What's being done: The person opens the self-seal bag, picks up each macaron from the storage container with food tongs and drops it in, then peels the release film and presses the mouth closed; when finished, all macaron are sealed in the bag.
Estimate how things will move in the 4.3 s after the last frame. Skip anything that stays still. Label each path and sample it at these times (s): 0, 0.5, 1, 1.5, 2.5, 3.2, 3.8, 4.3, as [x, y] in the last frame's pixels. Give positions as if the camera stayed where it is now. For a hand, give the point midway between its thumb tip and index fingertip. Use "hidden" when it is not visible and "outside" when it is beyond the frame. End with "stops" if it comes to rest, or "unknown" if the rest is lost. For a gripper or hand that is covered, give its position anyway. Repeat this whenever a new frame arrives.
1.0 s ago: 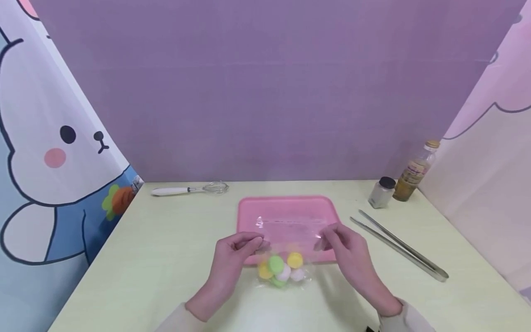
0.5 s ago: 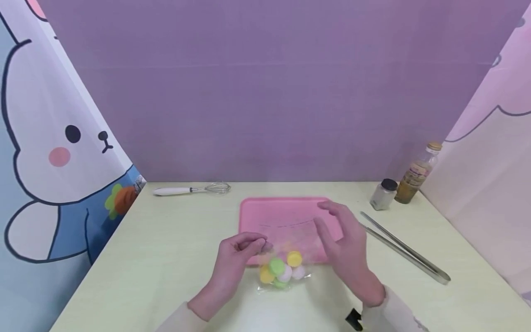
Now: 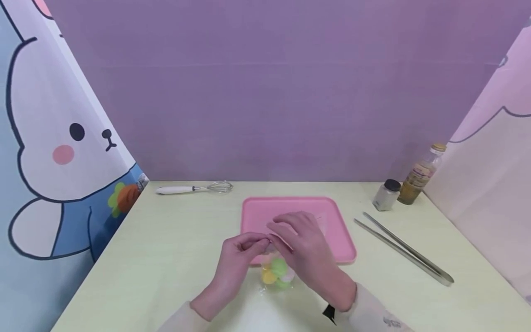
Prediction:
clear self-seal bag of macarons: [280, 264] [279, 264] [279, 263] [278, 263] [276, 264] [279, 260] [285, 255] [286, 253]
thin release film strip: hidden hidden hidden hidden hidden hidden [296, 218] [314, 218]
right hand: [267, 233] [268, 232] [269, 231] [270, 231] [273, 224] [281, 218] [298, 209] [323, 199]

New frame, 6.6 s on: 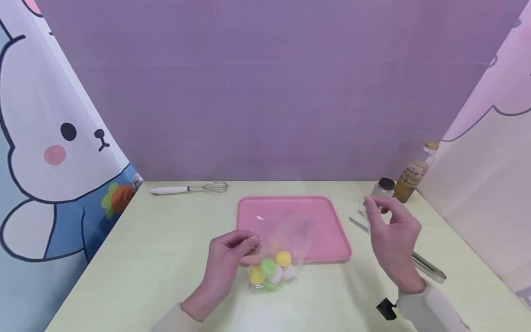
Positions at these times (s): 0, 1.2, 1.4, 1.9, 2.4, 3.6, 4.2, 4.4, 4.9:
right hand: [367, 200] [351, 236] [352, 240] [352, 243] [355, 233] [343, 232] [362, 246] [363, 251] [362, 258]

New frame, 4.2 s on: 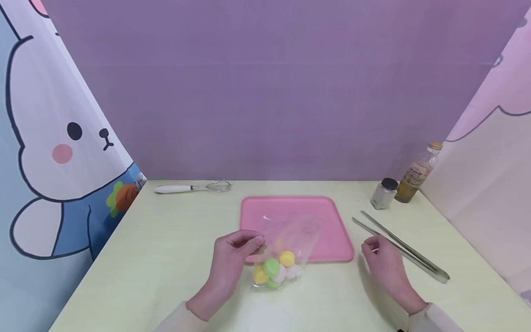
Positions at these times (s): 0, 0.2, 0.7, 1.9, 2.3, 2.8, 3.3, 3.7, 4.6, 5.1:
clear self-seal bag of macarons: [285, 252] [285, 252] [284, 252] [285, 253] [284, 252] [284, 252] [283, 254] [284, 257] [283, 263] [284, 262]
left hand: [262, 238] [261, 238] [261, 238] [261, 239] [261, 239] [257, 236] [255, 236] [253, 236] [252, 243] [257, 240]
right hand: [365, 245] [366, 251] [365, 258] [356, 241] [326, 232] [315, 232] [316, 237] [320, 240] [324, 246] [320, 246]

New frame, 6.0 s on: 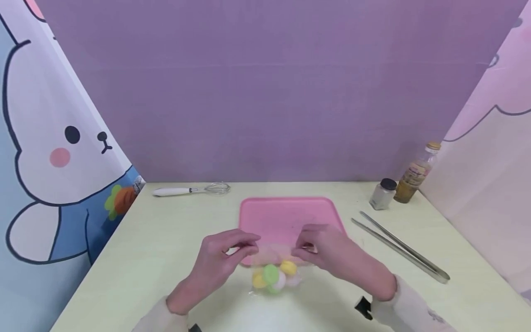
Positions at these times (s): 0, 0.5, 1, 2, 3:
clear self-seal bag of macarons: [278, 267] [281, 268] [283, 266] [279, 255] hidden
right hand: [295, 255] [315, 258] [315, 250] [301, 253] unknown

